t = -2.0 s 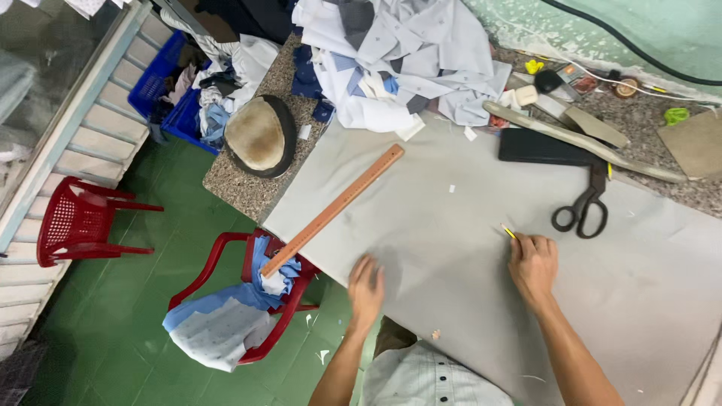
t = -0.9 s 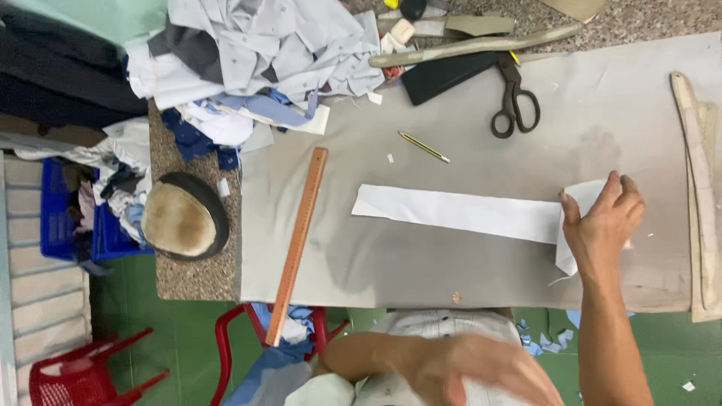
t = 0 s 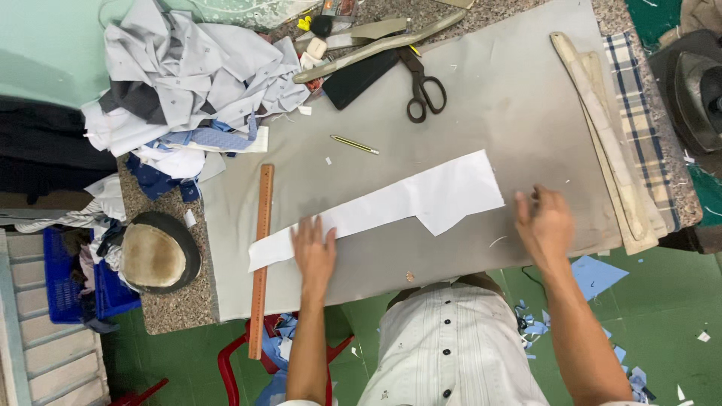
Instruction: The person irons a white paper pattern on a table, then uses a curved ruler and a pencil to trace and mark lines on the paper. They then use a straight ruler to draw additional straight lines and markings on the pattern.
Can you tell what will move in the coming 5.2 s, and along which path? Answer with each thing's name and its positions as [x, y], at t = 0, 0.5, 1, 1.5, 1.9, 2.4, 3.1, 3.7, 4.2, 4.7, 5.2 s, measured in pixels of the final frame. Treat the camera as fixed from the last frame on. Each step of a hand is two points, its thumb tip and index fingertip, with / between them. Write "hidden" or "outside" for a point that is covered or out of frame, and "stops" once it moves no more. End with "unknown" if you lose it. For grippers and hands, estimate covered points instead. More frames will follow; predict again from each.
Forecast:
white paper pattern strip: [389, 204] [417, 188] [443, 200] [417, 201] [442, 157] [410, 223] [380, 222] [376, 218] stops
steam iron: [702, 99] [702, 99] [702, 99] [702, 99] [702, 99] [702, 99] [702, 99] [719, 89] [683, 114] [387, 221] [322, 234]
left hand: [337, 229]/[321, 217] [359, 213]/[351, 214] [314, 244]/[322, 221] [401, 218]/[377, 190] [429, 122]/[418, 121] [277, 258]/[237, 273] [318, 246]/[302, 227] [628, 234]/[619, 199] [486, 255]/[453, 224] [316, 240]/[297, 226] [295, 259]/[273, 255]
right hand: [516, 195]/[538, 186] [525, 161]/[536, 152] [575, 176]/[559, 160] [521, 176]/[518, 173] [429, 225]/[427, 213] [536, 170]/[557, 138] [582, 254]/[625, 252] outside [694, 104]/[711, 106] [373, 229]/[387, 210] [297, 240]/[313, 222]

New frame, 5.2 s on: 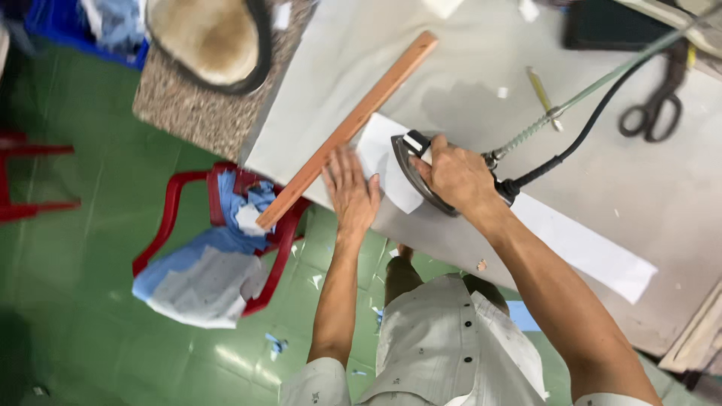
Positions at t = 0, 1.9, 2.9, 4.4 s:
left hand: [377, 175]/[353, 151] [591, 270]/[604, 232] [436, 182]/[438, 148] [490, 233]/[472, 196]
right hand: [415, 165]/[440, 157] [595, 269]/[621, 243] [513, 238]/[535, 217] [560, 255]/[579, 231]

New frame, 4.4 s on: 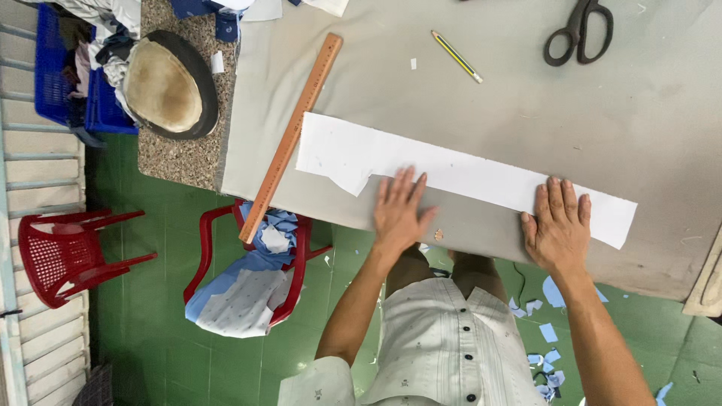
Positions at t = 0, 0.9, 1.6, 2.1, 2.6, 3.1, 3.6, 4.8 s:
beige curved ruler: outside outside outside [481, 192] [501, 183] [503, 193] [515, 195] [506, 193]
left hand: [430, 207]/[411, 175] [393, 181]/[388, 150] [498, 204]/[488, 169] [477, 186]/[484, 184] [415, 161]/[412, 164] [414, 168]/[410, 174] [448, 188]/[451, 171] [456, 210]/[432, 178]
right hand: [523, 216]/[539, 187] [546, 206]/[550, 196] [712, 241]/outside [538, 253]/[544, 221] [614, 219]/[616, 210] [611, 226]/[629, 216] [611, 232]/[627, 219] [540, 152]/[540, 142]

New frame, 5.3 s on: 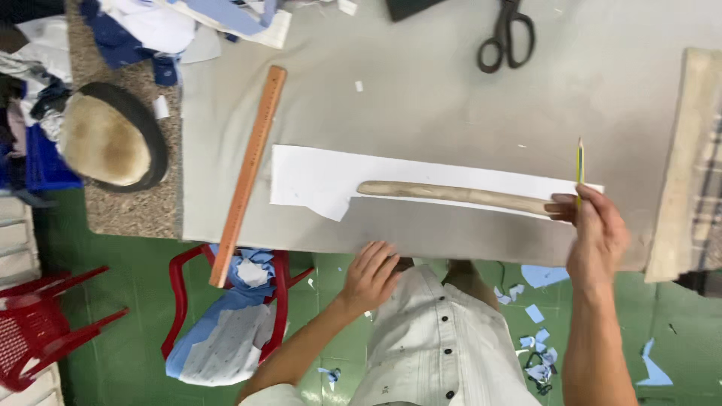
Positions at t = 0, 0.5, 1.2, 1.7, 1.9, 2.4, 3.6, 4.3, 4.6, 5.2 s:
yellow pencil: [580, 175] [689, 255] [481, 174] [472, 183] [566, 201] [561, 195] [540, 245] [505, 220] [712, 250] [556, 193]
left hand: [406, 273]/[401, 255] [519, 242]/[506, 211] [516, 238]/[503, 205] [519, 233]/[508, 205] [518, 232]/[516, 199] [597, 244]/[587, 220] [539, 198]/[579, 210] [542, 194]/[579, 213] [547, 190]/[591, 214] [334, 157]/[333, 152]
right hand: [583, 199]/[577, 180] [685, 241]/[700, 252] [475, 176]/[474, 175] [471, 186]/[472, 183] [556, 202]/[554, 197] [561, 200]/[562, 198] [544, 245]/[545, 241] [509, 213]/[510, 216] [699, 240]/[701, 239] [543, 185]/[538, 184]

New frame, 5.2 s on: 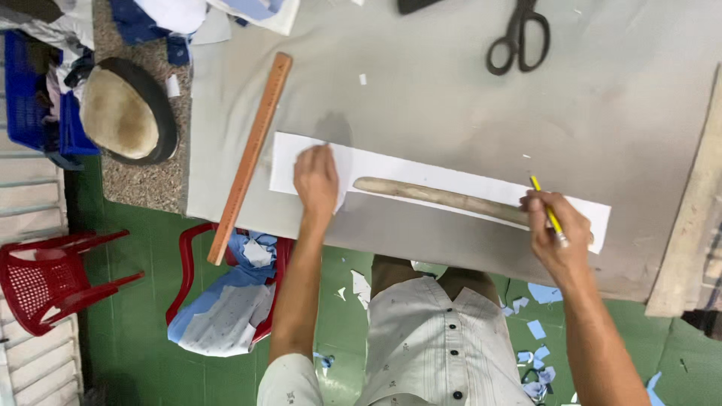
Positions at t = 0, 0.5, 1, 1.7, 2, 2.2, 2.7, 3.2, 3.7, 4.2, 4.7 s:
yellow pencil: [548, 210] [399, 202] [375, 188] [363, 202] [357, 212] [358, 212] [467, 246] [595, 255] stops
orange wooden straight ruler: [249, 158] [238, 96] [231, 162] [248, 154] [250, 153] [250, 155] [229, 117] stops
left hand: [327, 150]/[327, 145] [243, 99]/[240, 84] [292, 177]/[299, 165] [310, 174]/[321, 162] [311, 174]/[323, 161] [312, 175]/[323, 162] [294, 127]/[295, 111] [426, 223]/[411, 187] [421, 222]/[401, 187] [416, 222]/[396, 187] [414, 222]/[389, 187]
right hand: [533, 200]/[528, 198] [397, 194]/[394, 190] [364, 180]/[372, 177] [356, 191]/[361, 182] [351, 197]/[350, 197] [351, 197]/[351, 197] [463, 233]/[462, 222] [568, 241]/[595, 235] [568, 242]/[584, 236] [569, 243]/[587, 234] [566, 242]/[588, 231]

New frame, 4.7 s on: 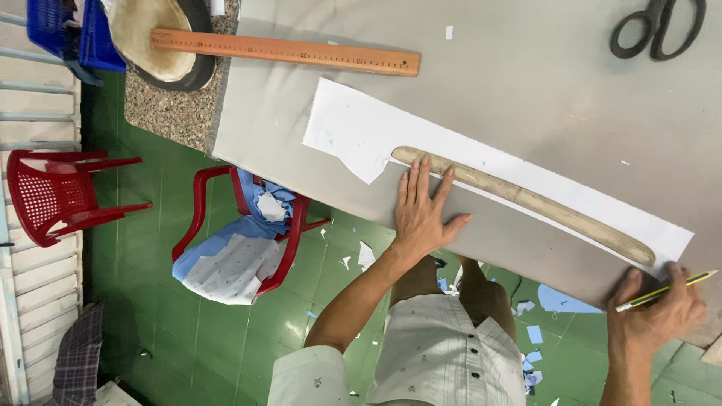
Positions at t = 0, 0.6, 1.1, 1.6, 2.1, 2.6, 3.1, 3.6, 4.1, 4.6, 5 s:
yellow pencil: [667, 291] [641, 268] [691, 283] [595, 215] [401, 120] [409, 123] [599, 223] [419, 188] [452, 197] [442, 210] [442, 198]
beige curved ruler: [523, 197] [520, 197] [520, 191] [521, 179] stops
left hand: [470, 215]/[452, 170] [455, 199]/[426, 160] [466, 216]/[455, 175] [467, 211]/[461, 170] [463, 211]/[454, 170] [460, 209]/[460, 168] [426, 180]/[465, 175] [436, 156]/[467, 176] [431, 152]/[468, 174] [457, 181]/[461, 178] [476, 177]/[493, 187]
right hand: [639, 273]/[671, 267] [615, 254]/[636, 250] [681, 272]/[697, 253] [576, 197]/[575, 184] [393, 127]/[398, 127] [398, 133]/[403, 128] [585, 219]/[582, 218] [408, 177]/[410, 174] [443, 189]/[445, 189] [432, 198]/[432, 194] [437, 186]/[435, 185]

